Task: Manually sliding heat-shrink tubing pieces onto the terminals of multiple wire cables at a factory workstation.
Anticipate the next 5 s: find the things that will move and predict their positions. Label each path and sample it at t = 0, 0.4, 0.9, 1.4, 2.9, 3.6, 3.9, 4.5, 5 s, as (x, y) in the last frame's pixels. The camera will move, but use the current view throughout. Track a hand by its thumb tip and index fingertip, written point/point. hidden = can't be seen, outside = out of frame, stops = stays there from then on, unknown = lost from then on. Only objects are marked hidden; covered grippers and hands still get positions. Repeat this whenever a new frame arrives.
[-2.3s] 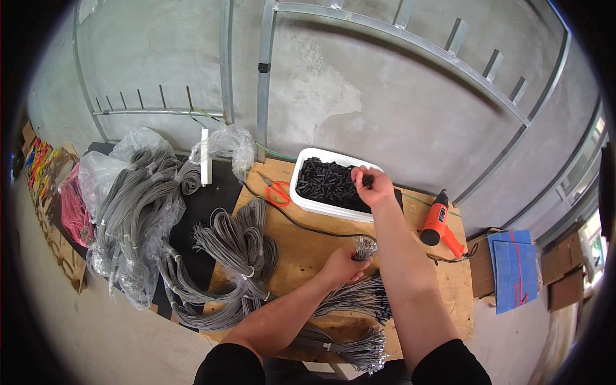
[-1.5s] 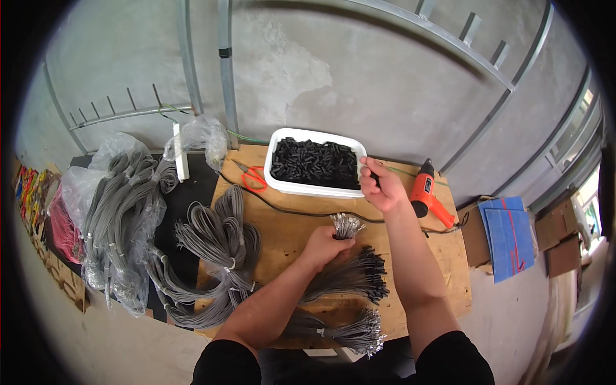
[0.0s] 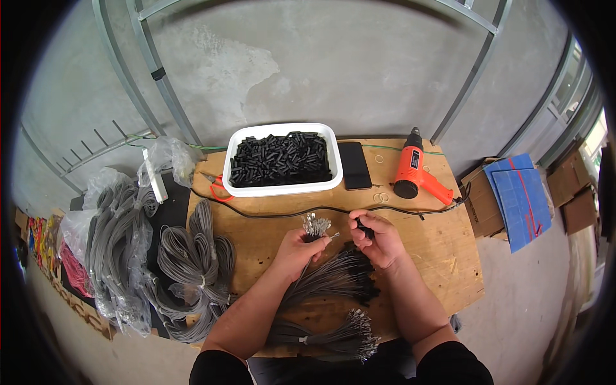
handful of black heat-shrink tubes: (365, 229) (366, 235) (360, 232) (361, 234) (363, 232) (356, 245) (357, 246) (371, 237) (361, 235)
right hand: (364, 217)/(355, 216) (360, 223)/(356, 218) (349, 232)/(348, 226) (348, 235)/(345, 228) (353, 230)/(348, 226) (352, 230)/(345, 234) (350, 231)/(344, 236) (362, 221)/(358, 221) (345, 239)/(341, 235)

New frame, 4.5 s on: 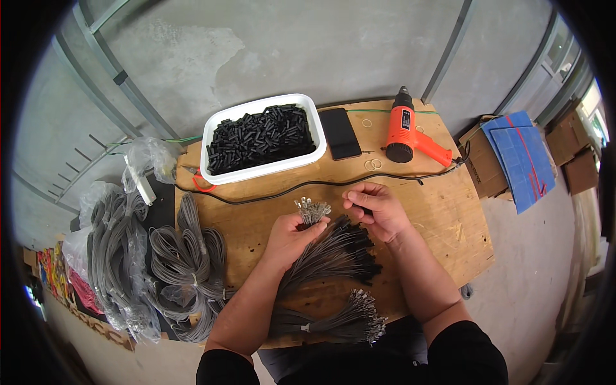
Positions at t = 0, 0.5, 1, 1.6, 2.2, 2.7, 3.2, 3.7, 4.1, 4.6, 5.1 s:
handful of black heat-shrink tubes: (365, 210) (354, 208) (351, 210) (359, 203) (355, 212) (354, 208) (354, 208) (353, 209) (355, 220) (353, 220) (356, 210)
right hand: (353, 193)/(349, 194) (336, 215)/(333, 211) (334, 217)/(333, 214) (355, 190)/(345, 185) (345, 205)/(340, 199) (339, 211)/(336, 203) (338, 210)/(335, 205) (342, 204)/(339, 202) (344, 204)/(338, 208) (341, 208)/(339, 210) (343, 205)/(337, 200)

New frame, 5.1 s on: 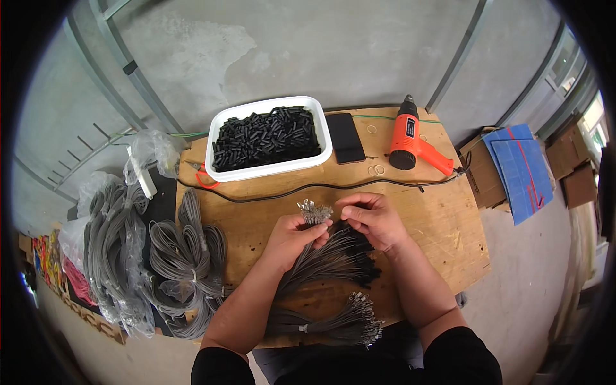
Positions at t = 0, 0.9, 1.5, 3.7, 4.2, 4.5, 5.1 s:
right hand: (346, 208)/(341, 203) (335, 216)/(337, 217) (356, 196)/(347, 191) (348, 206)/(341, 209) (349, 204)/(344, 206) (347, 208)/(342, 201) (339, 217)/(340, 214)

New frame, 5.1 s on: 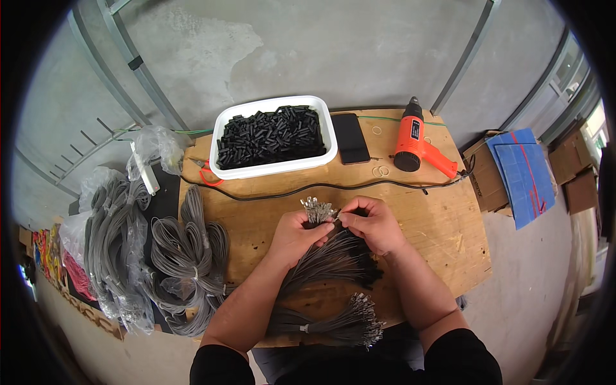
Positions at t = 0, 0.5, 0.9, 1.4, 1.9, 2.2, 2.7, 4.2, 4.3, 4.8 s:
handful of black heat-shrink tubes: (358, 213) (370, 207) (376, 206) (363, 210) (363, 210) (364, 209) (364, 211) (360, 223) (362, 221) (360, 212)
right hand: (343, 217)/(344, 215) (368, 192)/(360, 185) (376, 185)/(368, 191) (353, 205)/(347, 202) (347, 212)/(344, 205) (348, 210)/(345, 202) (349, 212)/(344, 205) (350, 210)/(344, 211) (350, 209)/(345, 210) (345, 215)/(341, 210)

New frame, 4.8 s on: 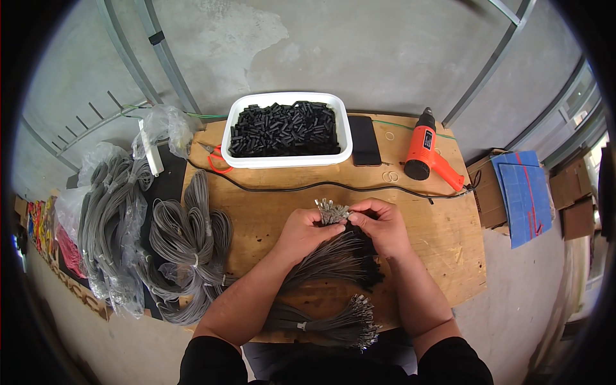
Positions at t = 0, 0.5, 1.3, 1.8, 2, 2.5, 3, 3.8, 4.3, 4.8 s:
handful of black heat-shrink tubes: (369, 215) (379, 208) (370, 213) (370, 213) (372, 212) (373, 215) (372, 221) (369, 223) (368, 215) (366, 216)
right hand: (353, 216)/(351, 210) (379, 197)/(369, 194) (359, 209)/(352, 202) (356, 214)/(354, 205) (356, 213)/(356, 206) (356, 216)/(355, 210) (364, 205)/(358, 202) (359, 208)/(357, 210) (354, 217)/(352, 208) (351, 218)/(351, 217)

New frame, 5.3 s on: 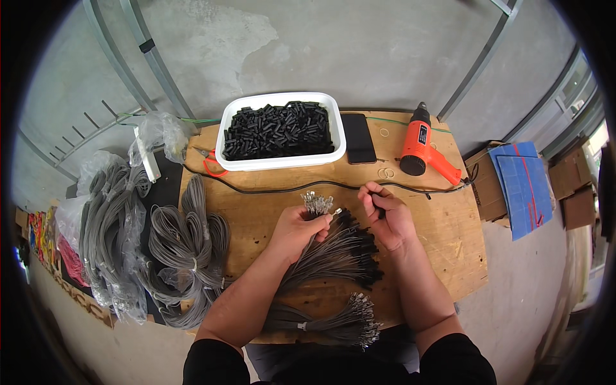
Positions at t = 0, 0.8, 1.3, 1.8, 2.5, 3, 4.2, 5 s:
handful of black heat-shrink tubes: (378, 209) (371, 216) (365, 212) (366, 212) (366, 213) (367, 221) (367, 210) (373, 205)
right hand: (377, 191)/(371, 186) (370, 193)/(362, 194) (354, 209)/(350, 205) (354, 208)/(349, 205) (351, 216)/(347, 211) (358, 204)/(352, 204) (353, 210)/(349, 207) (375, 194)/(370, 187)

